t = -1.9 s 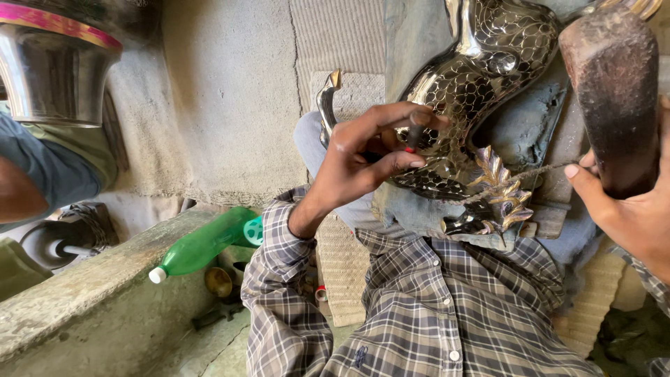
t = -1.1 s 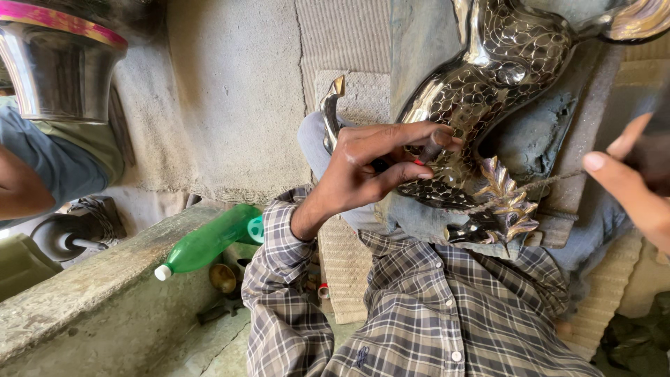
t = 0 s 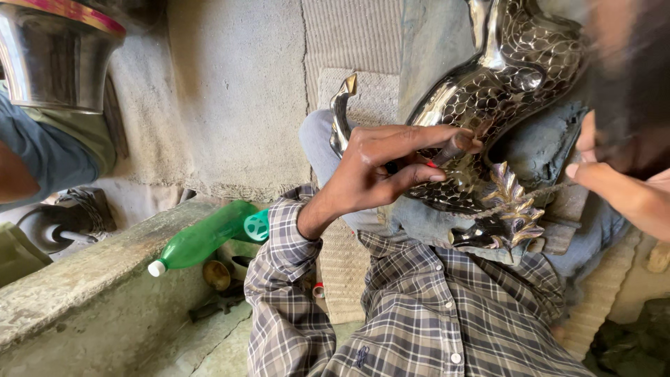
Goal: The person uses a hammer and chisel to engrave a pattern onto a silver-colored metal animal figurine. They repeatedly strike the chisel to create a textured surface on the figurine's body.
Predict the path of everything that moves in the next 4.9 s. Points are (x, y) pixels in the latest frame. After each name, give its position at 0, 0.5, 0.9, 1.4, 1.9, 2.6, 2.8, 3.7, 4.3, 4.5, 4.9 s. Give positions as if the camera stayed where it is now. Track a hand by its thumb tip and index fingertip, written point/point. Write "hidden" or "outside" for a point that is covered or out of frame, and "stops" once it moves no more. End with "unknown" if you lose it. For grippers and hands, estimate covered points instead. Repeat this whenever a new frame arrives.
dark wooden striking bar (hammer): (630, 89) (611, 73) (576, 110) (574, 143) (540, 160) (494, 153) (484, 146) (479, 142) (494, 133) (509, 116) (538, 97)
metal chisel with red band: (447, 153) (456, 159) (452, 178) (443, 196) (413, 192) (409, 188) (406, 185) (401, 181) (405, 179) (414, 173) (416, 170)
left hand: (435, 176)/(455, 134) (443, 185)/(460, 146) (439, 200)/(453, 166) (433, 215)/(447, 181) (415, 212)/(422, 178) (411, 206)/(416, 171) (405, 202)/(414, 168) (399, 197)/(407, 162) (403, 195)/(414, 160) (405, 194)/(418, 160) (412, 190)/(424, 154)
right hand: (585, 158)/(582, 134) (598, 162)/(615, 151) (598, 172)/(595, 153) (589, 192)/(578, 154) (583, 189)/(592, 144) (579, 182)/(549, 140) (558, 169)/(531, 117) (545, 180)/(512, 117) (563, 170)/(560, 126) (557, 162)/(547, 122) (565, 166)/(557, 131)

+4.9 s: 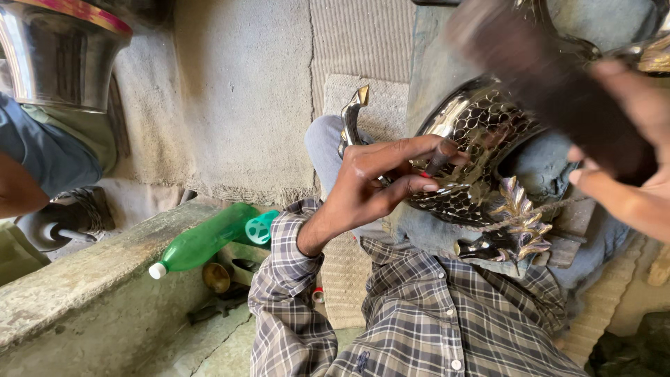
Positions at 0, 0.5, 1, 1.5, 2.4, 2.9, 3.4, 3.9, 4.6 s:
dark wooden striking bar (hammer): (560, 92) (532, 117) (547, 112) (592, 71) (515, 131) (619, 86) (581, 97) (515, 150) (620, 135)
metal chisel with red band: (437, 161) (442, 160) (443, 153) (439, 159) (426, 167) (412, 176) (413, 182) (387, 186) (398, 214)
left hand: (430, 182)/(447, 144) (432, 183)/(448, 145) (433, 177)/(446, 138) (427, 185)/(442, 138) (416, 192)/(427, 154) (405, 197)/(416, 157) (399, 202)/(413, 167) (391, 209)/(394, 173) (401, 230)/(409, 204)
right hand: (585, 164)/(579, 127) (586, 157)/(582, 136) (602, 152)/(587, 121) (593, 168)/(600, 89) (579, 169)/(554, 108) (582, 181)/(575, 130) (563, 187)/(557, 159) (552, 191)/(547, 144) (567, 193)/(575, 183)

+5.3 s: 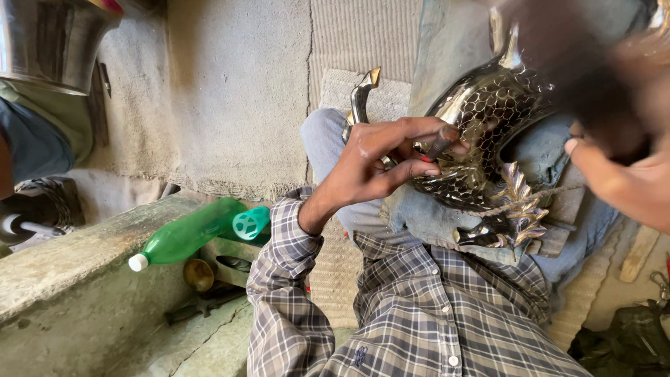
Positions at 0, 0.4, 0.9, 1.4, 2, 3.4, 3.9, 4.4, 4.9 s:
dark wooden striking bar (hammer): (581, 68) (518, 93) (516, 99) (525, 131) hidden (491, 167) (507, 158) (487, 199) (621, 221)
metal chisel with red band: (439, 146) (426, 144) (410, 151) (389, 166) (394, 207) hidden (347, 211) (353, 185) (360, 154)
left hand: (429, 170)/(443, 135) (417, 166)/(432, 127) (402, 173)/(412, 137) (392, 186)/(392, 155) (400, 220)/(398, 202) (360, 212)/(357, 195) (342, 213)/(336, 201) (351, 205)/(349, 194) (375, 173)/(367, 146)
right hand: (561, 146)/(566, 113) (564, 146)/(566, 113) (563, 154)/(549, 93) (579, 172)/(548, 129) (575, 204)/(559, 163) (532, 183)/(523, 154) (518, 188)/(511, 162) (519, 217)/(512, 195) (583, 214)/(616, 188)

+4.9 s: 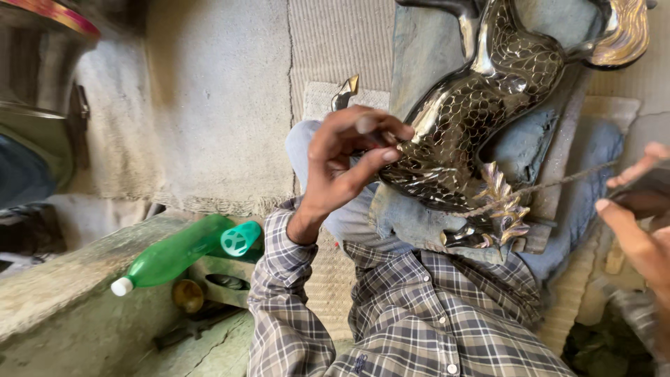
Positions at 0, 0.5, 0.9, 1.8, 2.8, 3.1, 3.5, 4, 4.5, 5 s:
dark wooden striking bar (hammer): (649, 194) outside outside outside (585, 87) (628, 81) outside (597, 44) (604, 31) (563, 73)
metal chisel with red band: (375, 131) (535, 118) (554, 115) (531, 113) (515, 102) (500, 96) (504, 95) (504, 92) (500, 89) (491, 93)
left hand: (392, 152)/(384, 119) (513, 147)/(555, 90) (530, 144)/(577, 91) (507, 142)/(544, 98) (498, 124)/(536, 80) (487, 125)/(520, 68) (488, 125)/(520, 72) (484, 123)/(517, 66) (484, 118)/(515, 64) (474, 126)/(503, 78)
right hand: (608, 190)/(639, 160) (635, 215)/(662, 203) (652, 200)/(664, 201) (632, 142)/(660, 105) (617, 147)/(649, 98) (613, 144)/(647, 131) (634, 141)/(652, 146) (606, 130)/(641, 52) (602, 117)/(628, 71) (605, 124)/(611, 73)

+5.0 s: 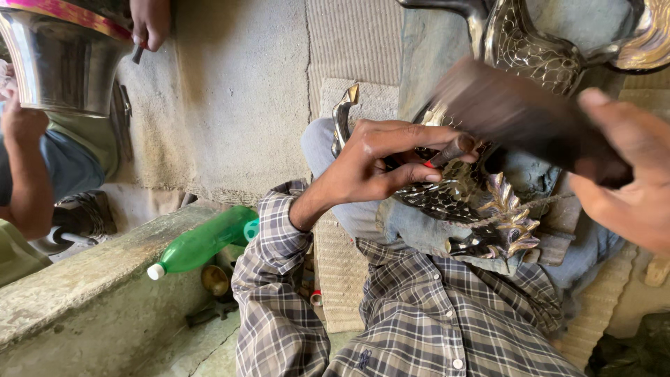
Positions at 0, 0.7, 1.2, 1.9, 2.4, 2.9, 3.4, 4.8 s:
dark wooden striking bar (hammer): (534, 120) (535, 130) (604, 89) (615, 70) (527, 107) (624, 69) (541, 77) (587, 72)
metal chisel with red band: (447, 153) (442, 152) (450, 147) (446, 134) (442, 133) (440, 131) (441, 128) (433, 133)
left hand: (434, 179)/(455, 143) (430, 177)/(455, 137) (430, 173)/(459, 131) (434, 159)/(458, 114) (433, 158)/(456, 114) (428, 157)/(450, 108) (427, 154)/(449, 105) (418, 160)/(443, 113)
right hand: (575, 171)/(575, 129) (595, 168)/(598, 111) (588, 170)/(602, 102) (578, 154)/(597, 149) (590, 156)/(585, 103) (565, 146)/(574, 134) (571, 149)/(577, 105) (567, 163)/(579, 165)

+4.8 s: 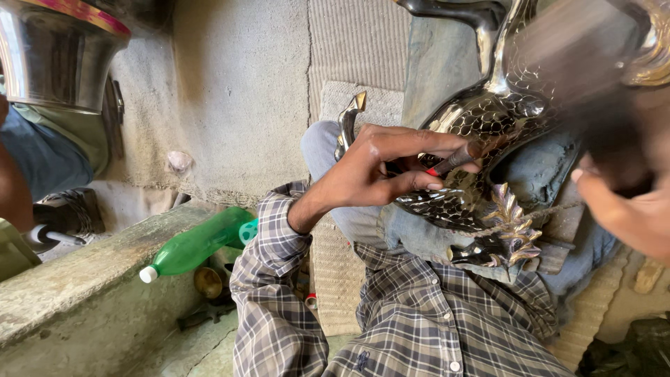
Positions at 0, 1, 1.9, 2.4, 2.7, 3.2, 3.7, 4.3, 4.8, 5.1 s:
dark wooden striking bar (hammer): (597, 94) (533, 131) (648, 151) outside outside outside outside (664, 158) (653, 148) (665, 153)
metal chisel with red band: (453, 160) (444, 162) (405, 178) (490, 232) (550, 271) (567, 196) (573, 175) hidden hidden hidden
left hand: (436, 186)/(465, 142) (427, 188)/(456, 145) (401, 198)/(419, 163) outside (535, 312)/(561, 262) (578, 215)/(583, 180) (577, 182)/(581, 155) (566, 177)/(573, 171) (545, 178)/(553, 167) (566, 175)/(573, 163)
right hand: (574, 183)/(586, 185) (568, 180)/(580, 161) (583, 197)/(603, 205) (607, 268)/(649, 264) (646, 301)/outside outside outside outside outside outside

